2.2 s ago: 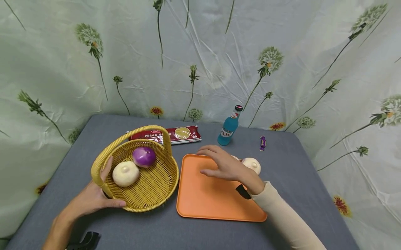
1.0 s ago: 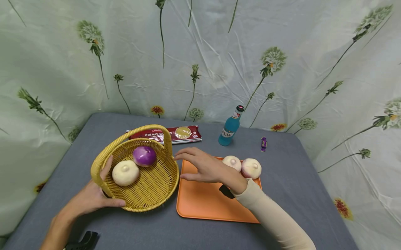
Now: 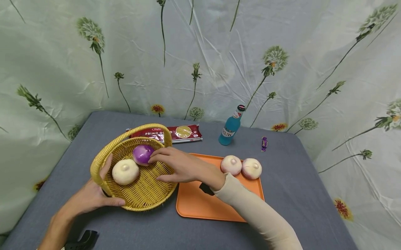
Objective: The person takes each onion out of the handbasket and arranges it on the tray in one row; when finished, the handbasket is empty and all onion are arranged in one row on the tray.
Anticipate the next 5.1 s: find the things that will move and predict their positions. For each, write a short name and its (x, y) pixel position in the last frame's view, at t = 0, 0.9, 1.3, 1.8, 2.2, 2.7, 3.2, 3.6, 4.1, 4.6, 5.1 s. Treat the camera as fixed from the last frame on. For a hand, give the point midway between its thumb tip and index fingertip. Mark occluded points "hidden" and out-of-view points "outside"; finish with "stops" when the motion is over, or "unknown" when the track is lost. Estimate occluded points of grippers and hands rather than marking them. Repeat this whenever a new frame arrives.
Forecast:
white onion: (125, 172) (125, 172) (125, 171) (124, 172) (125, 174) (127, 176) (129, 175) (132, 175) (136, 174) (145, 173) (155, 172)
right hand: (150, 172) (122, 171) (120, 171) (121, 175) (123, 177) (122, 176) (124, 175) (126, 175) (132, 174) (139, 174) (149, 175)

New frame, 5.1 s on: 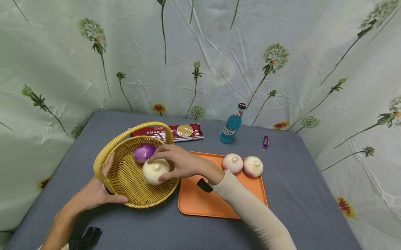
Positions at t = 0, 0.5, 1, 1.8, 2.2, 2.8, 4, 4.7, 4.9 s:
white onion: (157, 170) (170, 166) (185, 160) (203, 161) (209, 159) (214, 159) stops
right hand: (151, 173) (165, 167) (181, 162) (200, 162) (206, 160) (211, 159) stops

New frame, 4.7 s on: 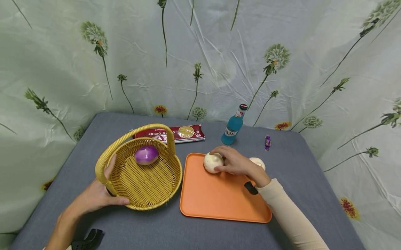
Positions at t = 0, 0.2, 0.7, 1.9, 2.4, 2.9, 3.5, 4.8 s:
right hand: (210, 162) (210, 162) (210, 162) (201, 160) (192, 162) (184, 165) (174, 167) (146, 169)

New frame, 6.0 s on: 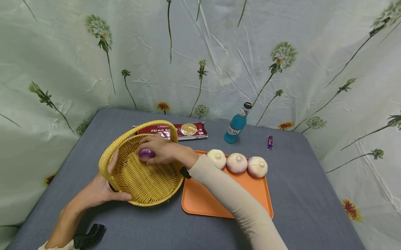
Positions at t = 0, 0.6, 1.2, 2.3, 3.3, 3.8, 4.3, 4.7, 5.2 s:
purple and white onion: (148, 153) (149, 154) (149, 155) (156, 162) (176, 161) (186, 157) (194, 154) (198, 153) (198, 154)
right hand: (139, 160) (137, 158) (136, 161) (147, 169) (167, 167) (181, 161) (186, 158) (192, 156) (190, 156)

